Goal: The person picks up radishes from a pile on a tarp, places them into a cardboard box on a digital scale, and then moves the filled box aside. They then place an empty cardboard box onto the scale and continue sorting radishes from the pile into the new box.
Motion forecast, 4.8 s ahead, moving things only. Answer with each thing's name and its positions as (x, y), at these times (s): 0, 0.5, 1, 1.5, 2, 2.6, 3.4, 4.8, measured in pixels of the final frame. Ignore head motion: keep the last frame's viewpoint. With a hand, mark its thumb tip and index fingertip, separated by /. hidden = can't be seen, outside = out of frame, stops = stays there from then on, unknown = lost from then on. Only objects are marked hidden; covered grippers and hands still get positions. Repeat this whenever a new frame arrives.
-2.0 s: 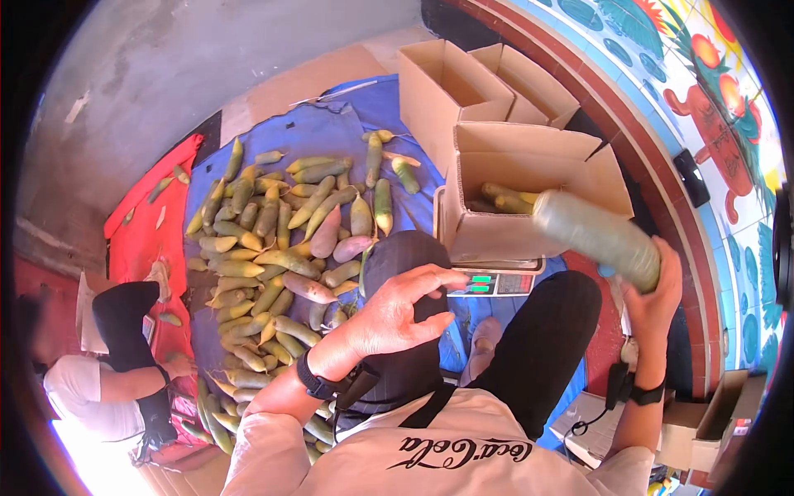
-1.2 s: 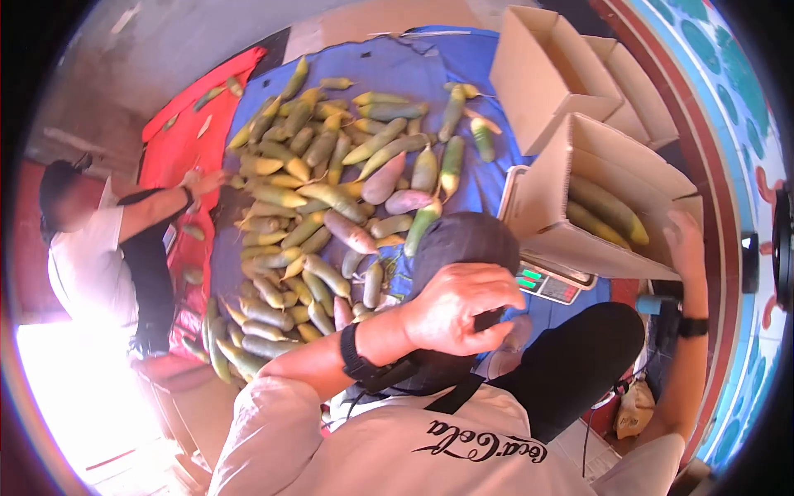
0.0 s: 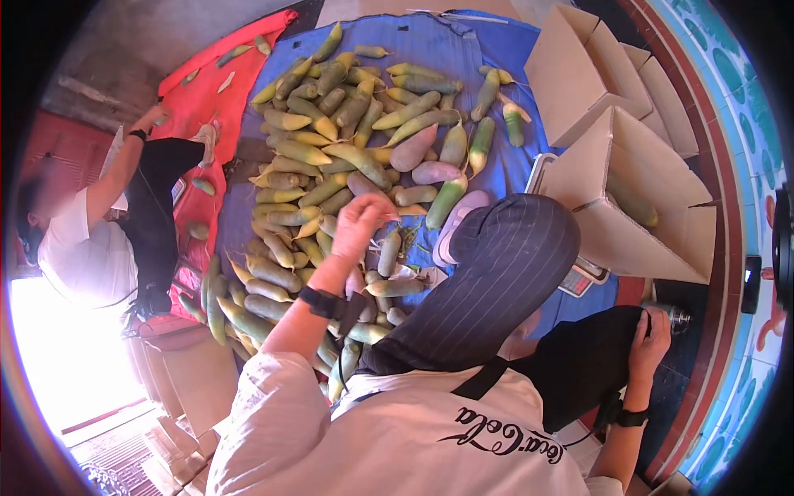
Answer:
small gray-green radish: (397, 288) (397, 288) (405, 297) (376, 257) (363, 235) (374, 251) stops
slender pink radish: (366, 190) (366, 190) (366, 190) (366, 190) (366, 190) (366, 190) (366, 190) (359, 207)
left hand: (379, 204)/(389, 205) (379, 291)/(373, 283) (385, 293)/(374, 295) (369, 262)/(368, 262) (350, 261)/(346, 262) (362, 263)/(356, 263) (356, 241)/(355, 244) (383, 227)/(367, 206)

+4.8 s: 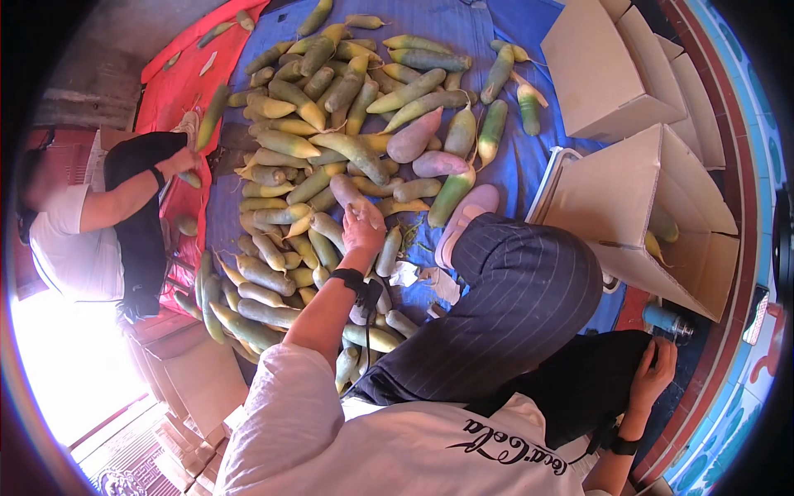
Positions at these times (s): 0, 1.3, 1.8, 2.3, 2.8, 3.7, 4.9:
long curved green radish: (352, 154) (349, 150) (365, 197) (387, 214) (580, 358) (693, 241) (657, 220)
left hand: (379, 228)/(361, 204) (392, 166)/(376, 149) (374, 210)/(368, 184) (344, 239)/(348, 211) (505, 416)/(549, 354) (593, 376)/(617, 340) (502, 392)/(520, 385)
right hand: (656, 344)/(657, 340) (656, 337)/(658, 334) (657, 343)/(658, 339) (655, 354)/(658, 352) (619, 430)/(672, 426) (711, 282)/(728, 267) (657, 356)/(662, 354)

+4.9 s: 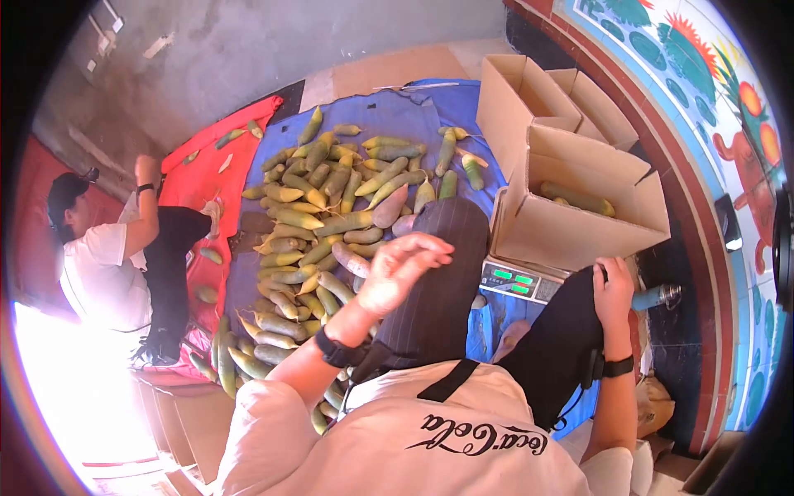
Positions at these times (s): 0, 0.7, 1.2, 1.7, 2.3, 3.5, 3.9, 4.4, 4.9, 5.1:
left hand: (429, 252)/(443, 253) (375, 255)/(391, 264) (377, 253)/(389, 259) (411, 255)/(420, 260) (434, 243)/(439, 235) (334, 280)/(337, 280) (331, 324)/(336, 323) (372, 285)/(374, 291) (400, 218)/(404, 220) (428, 205)/(427, 198)
right hand: (600, 267)/(602, 263) (603, 273)/(606, 272) (621, 295)/(624, 291) (619, 385)/(622, 384) (585, 450)/(585, 451) (649, 370)/(649, 365) (625, 295)/(623, 286) (612, 283)/(613, 278) (612, 278)/(613, 275) (617, 282)/(618, 279)

